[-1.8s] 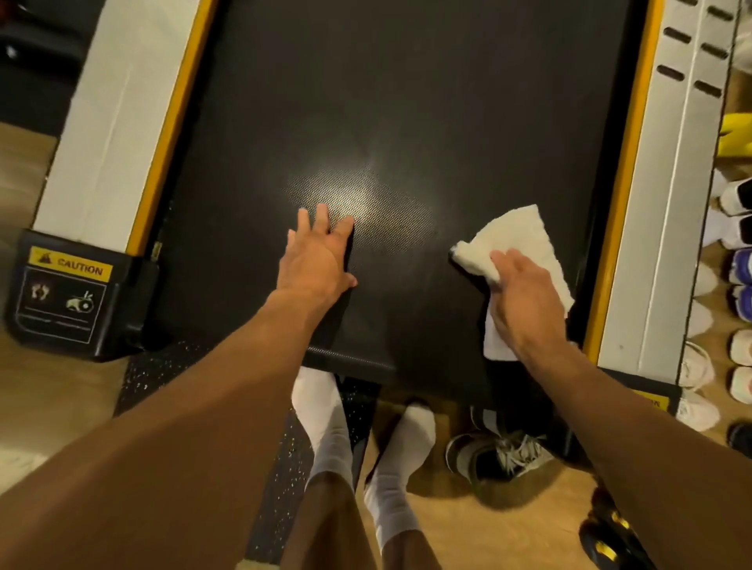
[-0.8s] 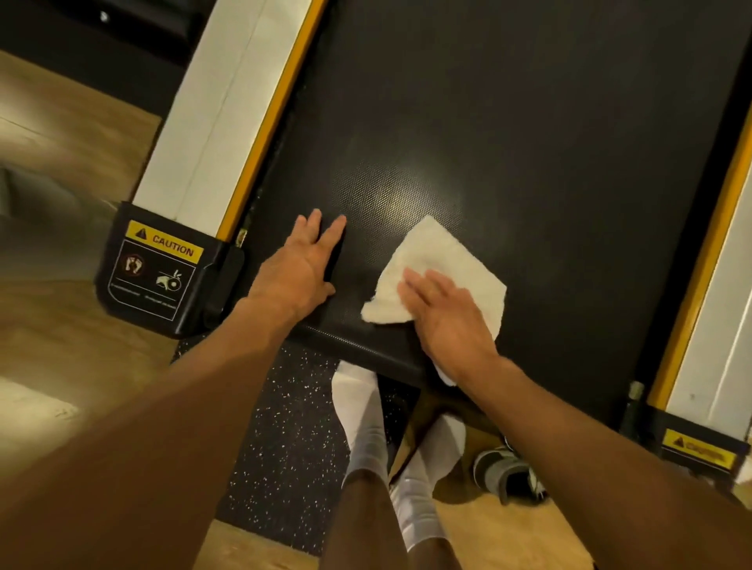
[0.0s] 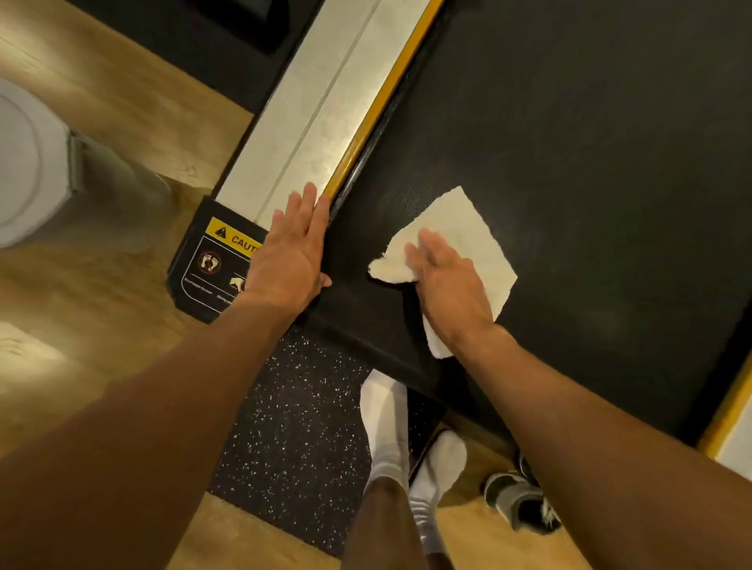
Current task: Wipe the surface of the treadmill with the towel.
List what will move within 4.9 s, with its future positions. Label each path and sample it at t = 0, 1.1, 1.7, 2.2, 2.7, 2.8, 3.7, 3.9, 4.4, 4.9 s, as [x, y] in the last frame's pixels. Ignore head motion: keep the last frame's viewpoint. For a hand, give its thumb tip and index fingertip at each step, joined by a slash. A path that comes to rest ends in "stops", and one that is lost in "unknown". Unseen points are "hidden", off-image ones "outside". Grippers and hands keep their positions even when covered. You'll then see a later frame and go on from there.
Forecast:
white towel: [448, 259] [373, 271] [375, 317] [400, 341] [420, 358] [457, 379] [559, 437] [605, 467] [596, 477] [504, 424]
left hand: [327, 276]/[322, 188] [302, 207]/[336, 163] [297, 308]/[296, 236] [283, 301]/[297, 235] [309, 306]/[313, 247] [347, 330]/[357, 278] [411, 372]/[394, 310] [408, 371]/[392, 310] [411, 370]/[393, 312] [372, 358]/[391, 315]
right hand: [406, 266]/[403, 233] [348, 303]/[315, 282] [346, 353]/[319, 330] [374, 375]/[351, 346] [388, 382]/[368, 356] [430, 406]/[409, 381] [517, 459]/[515, 432] [571, 467]/[590, 443] [564, 470]/[589, 449] [465, 421]/[474, 390]

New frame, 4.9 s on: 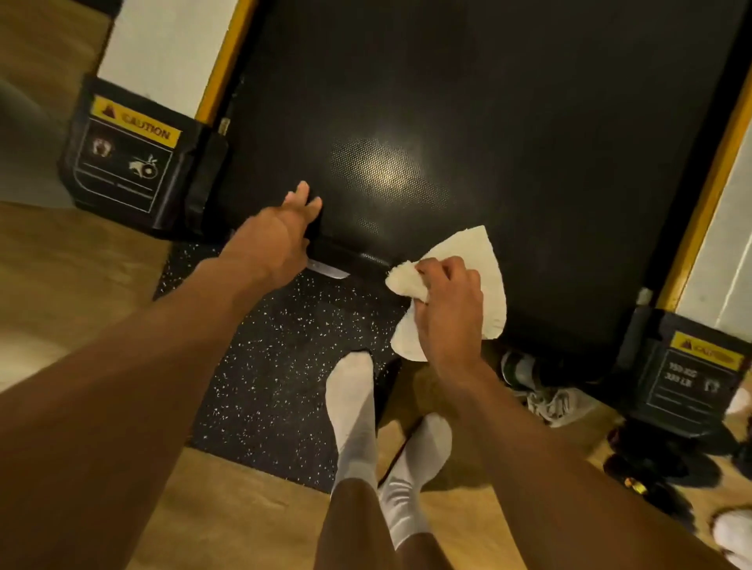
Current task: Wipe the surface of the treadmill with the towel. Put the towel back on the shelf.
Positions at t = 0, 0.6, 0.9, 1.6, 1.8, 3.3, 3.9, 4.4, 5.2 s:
white towel: [455, 289] [322, 219] [279, 209] [562, 334] [567, 341] hidden hidden hidden hidden
left hand: [302, 235]/[318, 190] [208, 188]/[199, 140] [209, 184]/[203, 143] [435, 315]/[441, 275] [466, 337]/[459, 267] unknown
right hand: [414, 294]/[419, 260] [288, 227]/[273, 202] [239, 232]/[228, 225] [518, 364]/[509, 336] [540, 374]/[526, 347] unknown

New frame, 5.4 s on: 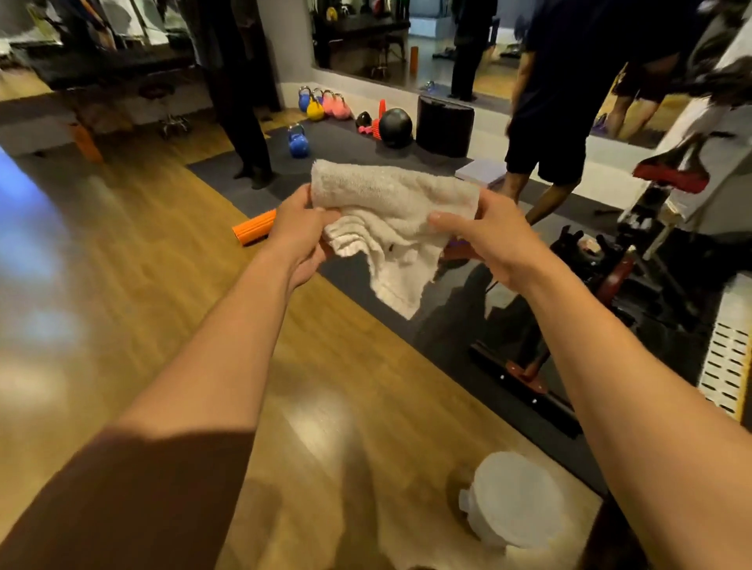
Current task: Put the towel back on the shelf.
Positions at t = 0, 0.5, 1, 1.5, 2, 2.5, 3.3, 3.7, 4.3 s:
white towel: [396, 226] [358, 128] [343, 88] [380, 56] [390, 38] [408, 29] [432, 44] [437, 66] [443, 95]
left hand: [340, 217]/[341, 188] [328, 112]/[336, 101] [333, 64]/[335, 60] [367, 45]/[367, 48] [378, 30]/[378, 32] [400, 20]/[399, 23] [428, 38]/[427, 41] [431, 64]/[432, 65] [438, 94]/[436, 95]
right hand: [430, 217]/[431, 194] [410, 128]/[395, 115] [344, 88]/[346, 88] [387, 53]/[392, 52] [401, 38]/[403, 35] [419, 27]/[420, 23] [441, 42]/[442, 42] [441, 63]/[446, 65] [448, 94]/[451, 95]

